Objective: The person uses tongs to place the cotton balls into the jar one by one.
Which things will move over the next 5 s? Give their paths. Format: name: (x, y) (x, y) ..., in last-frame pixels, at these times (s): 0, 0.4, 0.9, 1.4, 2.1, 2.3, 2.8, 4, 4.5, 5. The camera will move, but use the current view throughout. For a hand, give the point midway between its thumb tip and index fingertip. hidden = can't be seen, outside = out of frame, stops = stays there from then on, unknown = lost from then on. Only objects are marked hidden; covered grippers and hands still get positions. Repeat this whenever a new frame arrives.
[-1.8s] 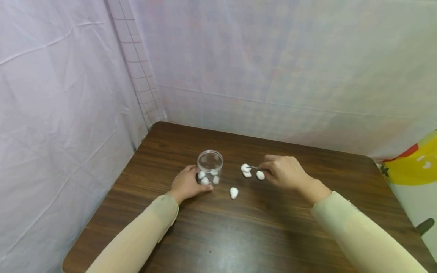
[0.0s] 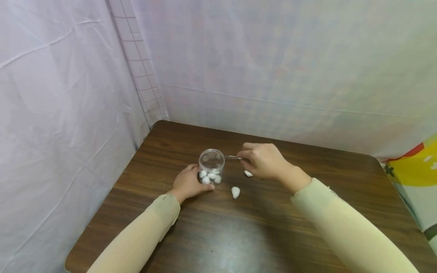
metal tongs: (234, 157) (252, 176) (245, 185) (246, 189) (245, 191) (245, 191) (246, 192) (256, 181) (250, 162) (231, 153)
white cotton ball: (236, 192) (236, 192) (236, 192) (236, 192) (236, 192) (236, 192) (236, 192) (246, 183) (240, 163) (220, 154)
right hand: (246, 160) (261, 176) (259, 188) (257, 190) (257, 192) (257, 192) (256, 192) (267, 182) (262, 165) (242, 154)

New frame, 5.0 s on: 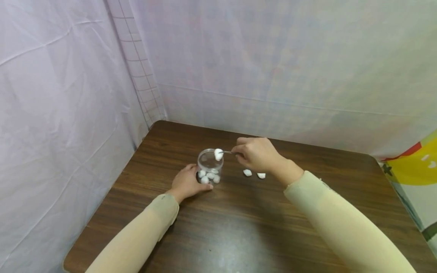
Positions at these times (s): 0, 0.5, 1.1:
metal tongs: (229, 152) (222, 159) (222, 160)
white cotton ball: (218, 154) (211, 161) hidden
right hand: (241, 154) (234, 159) (234, 161)

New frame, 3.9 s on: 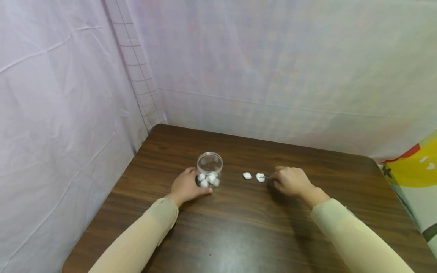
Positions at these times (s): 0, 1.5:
metal tongs: (269, 177) (241, 156)
white cotton ball: (260, 177) (231, 156)
right hand: (278, 179) (254, 158)

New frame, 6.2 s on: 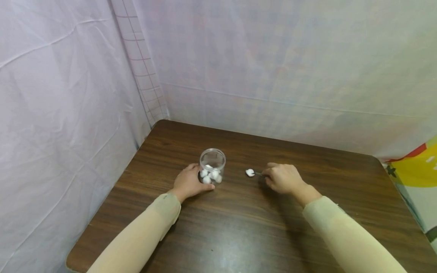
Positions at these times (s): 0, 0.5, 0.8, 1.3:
metal tongs: (260, 174) (261, 169) (257, 162) (242, 153)
white cotton ball: (250, 173) (250, 167) (247, 161) (231, 152)
right hand: (270, 176) (271, 171) (269, 165) (254, 155)

